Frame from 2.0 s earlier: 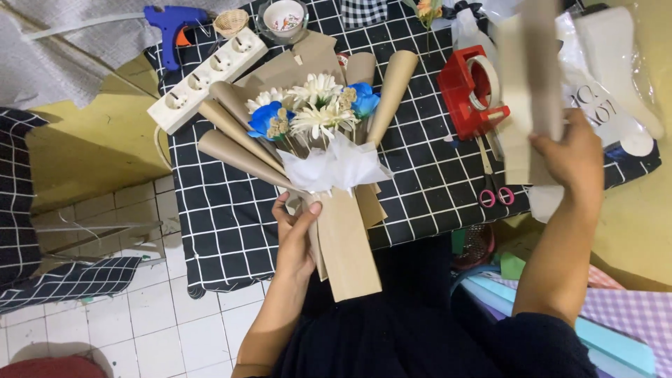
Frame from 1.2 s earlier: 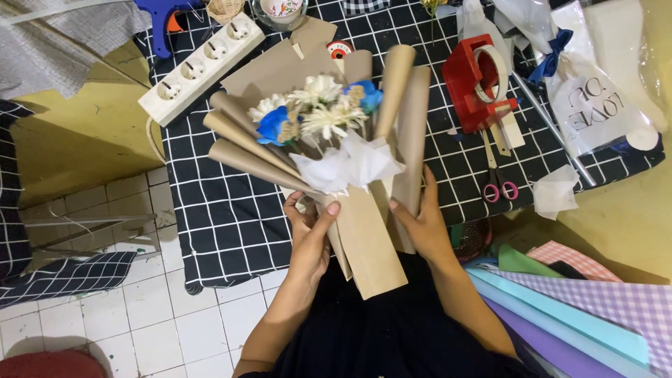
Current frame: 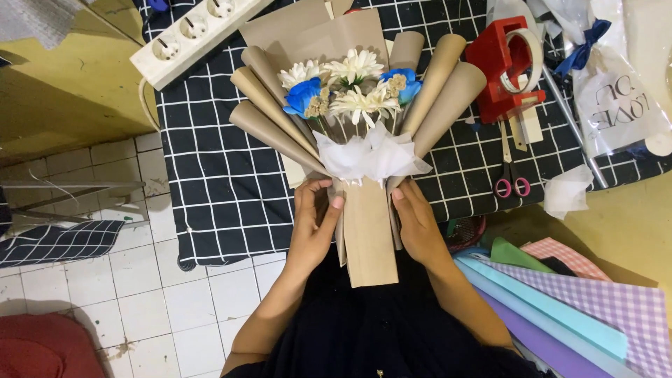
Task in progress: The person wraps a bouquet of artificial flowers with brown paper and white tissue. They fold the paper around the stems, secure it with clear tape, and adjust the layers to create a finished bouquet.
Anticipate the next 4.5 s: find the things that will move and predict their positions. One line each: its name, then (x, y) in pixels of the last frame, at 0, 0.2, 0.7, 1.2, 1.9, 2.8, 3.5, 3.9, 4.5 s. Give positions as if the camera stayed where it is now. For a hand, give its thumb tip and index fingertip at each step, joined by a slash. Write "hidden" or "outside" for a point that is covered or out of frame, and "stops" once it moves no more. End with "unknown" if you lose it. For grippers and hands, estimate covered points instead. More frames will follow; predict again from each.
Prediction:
folded brown wrapping paper sheet: (439, 121) (441, 124) (447, 132) (443, 131) (448, 128) (455, 162) (456, 170) (456, 168) (448, 193)
left hand: (343, 197)/(330, 184) (331, 195)/(331, 182) (346, 196)/(333, 177) (344, 195)/(333, 174) (347, 196)/(330, 176) (336, 183)/(338, 172) (356, 191)/(384, 188) (355, 190)/(379, 180) (372, 203)/(379, 181)
right hand: (396, 189)/(386, 165) (392, 193)/(386, 189) (388, 195)/(399, 214) (397, 190)/(391, 188) (396, 193)/(390, 169) (385, 193)/(385, 174) (385, 197)/(385, 176) (384, 195)/(384, 176) (389, 204)/(384, 177)

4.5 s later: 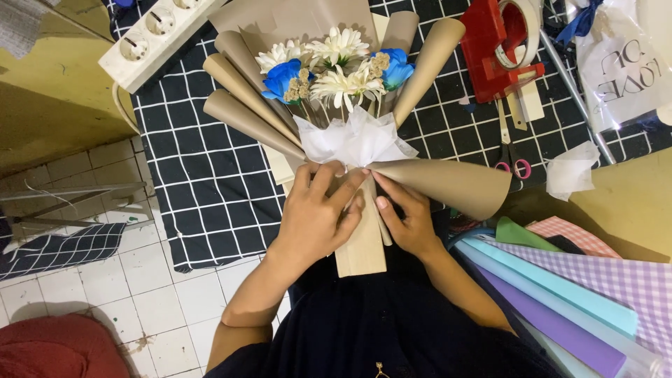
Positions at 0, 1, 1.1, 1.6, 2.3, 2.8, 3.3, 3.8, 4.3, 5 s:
folded brown wrapping paper sheet: (439, 183) (447, 166) (449, 162) (452, 178) (452, 183) (454, 178) (454, 173) (456, 169) (457, 176) (457, 179)
left hand: (359, 198)/(365, 175) (379, 215)/(366, 176) (380, 216)/(367, 176) (383, 216)/(370, 176) (387, 208)/(368, 173) (386, 209)/(367, 175) stops
right hand: (379, 197)/(371, 169) (419, 175)/(423, 153) (426, 159)/(426, 140) (525, 88)/(554, 73) (535, 64)/(544, 50) (538, 61)/(542, 47) (536, 68)/(543, 49) (542, 25)/(559, 48) (537, 39)/(544, 72) (521, 72)/(516, 91)

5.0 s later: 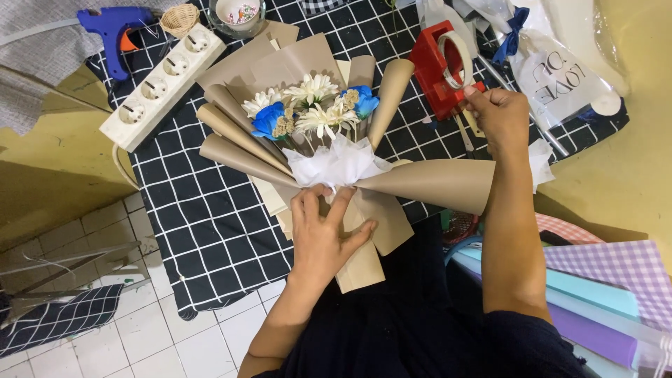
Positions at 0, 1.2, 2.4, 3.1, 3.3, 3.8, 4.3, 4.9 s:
blue and white flower bouquet wrapped in brown paper: (330, 156) (330, 158) (327, 155) (326, 155) (327, 155) (331, 153) (327, 154) (305, 151)
folded brown wrapping paper sheet: (428, 183) (426, 184) (416, 156) (413, 156) (406, 160) (413, 173) (413, 172) (404, 171)
left hand: (370, 224)/(353, 190) (372, 222)/(353, 189) (368, 222)/(349, 193) (369, 218)/(347, 190) (369, 217)/(347, 190) (369, 216)/(347, 189) (334, 209)/(328, 198) (308, 207)/(277, 202)
right hand: (467, 88)/(467, 104) (527, 230)/(513, 231) (360, 188)/(359, 145) (361, 187)/(368, 126) (364, 187)/(372, 127) (372, 200)/(356, 186) (363, 205)/(358, 187) (344, 215)/(337, 186)

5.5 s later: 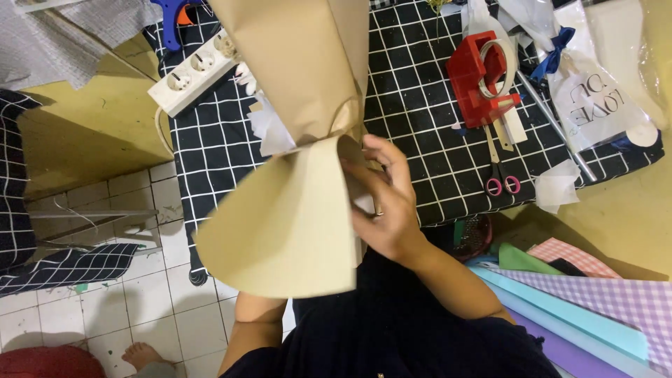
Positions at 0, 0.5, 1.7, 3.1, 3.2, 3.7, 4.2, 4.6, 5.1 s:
blue and white flower bouquet wrapped in brown paper: (320, 121) (317, 120) (324, 101) (318, 98) (316, 98) (307, 98) (294, 91) (297, 90) (299, 91)
folded brown wrapping paper sheet: (289, 215) (224, 199) (237, 161) (250, 160) (251, 161) (247, 171) stops
left hand: (336, 142)/(303, 113) (318, 151)/(311, 133) (326, 133)/(328, 121) (330, 140)/(332, 115) (328, 138)/(328, 115) (315, 150)/(311, 119) (312, 145)/(307, 117) stops
right hand: (338, 200)/(346, 169) (334, 198)/(333, 158) (329, 162)/(320, 135) (334, 163)/(327, 130) (357, 158)/(356, 124) (491, 94)/(516, 78) (506, 91)/(511, 85) (509, 91)/(514, 84) (517, 68)/(529, 80)

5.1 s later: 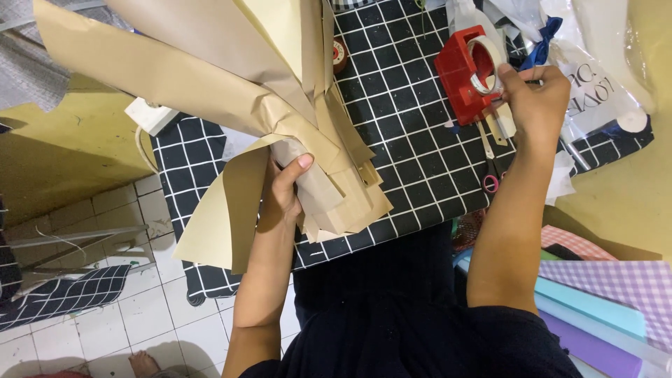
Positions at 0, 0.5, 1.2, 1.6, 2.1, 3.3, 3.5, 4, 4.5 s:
blue and white flower bouquet wrapped in brown paper: (286, 105) (285, 106) (297, 108) (306, 111) (308, 111) (307, 113) (306, 115) (306, 104) (317, 102)
folded brown wrapping paper sheet: (236, 194) (236, 193) (236, 193) (243, 191) (251, 196) (256, 208) (252, 211) (272, 213) (296, 210)
left hand: (306, 157)/(292, 129) (306, 158)/(292, 130) (312, 157)/(300, 136) (316, 167)/(309, 135) (324, 170)/(315, 135) (331, 169)/(322, 139) (328, 176)/(316, 135) (335, 171)/(320, 141) (317, 161)/(310, 145)
right hand: (506, 64)/(519, 76) (501, 79)/(508, 98) (489, 108)/(493, 107) (500, 109)/(499, 108) (501, 130)/(502, 122) (314, 146)/(333, 69) (313, 156)/(364, 62) (312, 193)/(297, 159) (313, 179)/(304, 167)

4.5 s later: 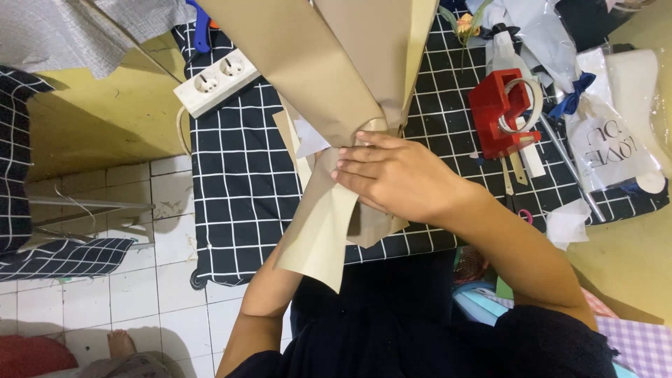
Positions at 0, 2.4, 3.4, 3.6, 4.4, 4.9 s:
blue and white flower bouquet wrapped in brown paper: (362, 118) (370, 128) (375, 128) (376, 136) (370, 147) (381, 151)
folded brown wrapping paper sheet: (323, 215) (307, 127) (349, 128) (385, 116) (435, 111) (450, 127)
left hand: (348, 173)/(344, 157) (385, 197)/(349, 147) (395, 190)/(341, 129) (393, 188)/(336, 129) (402, 235)/(351, 178) (379, 209)/(358, 182)
right hand: (349, 188)/(342, 176) (452, 11)/outside (382, 128)/(421, 81) (440, 84)/(481, 39) (447, 68)/(435, 69) (416, 192)/(418, 175)

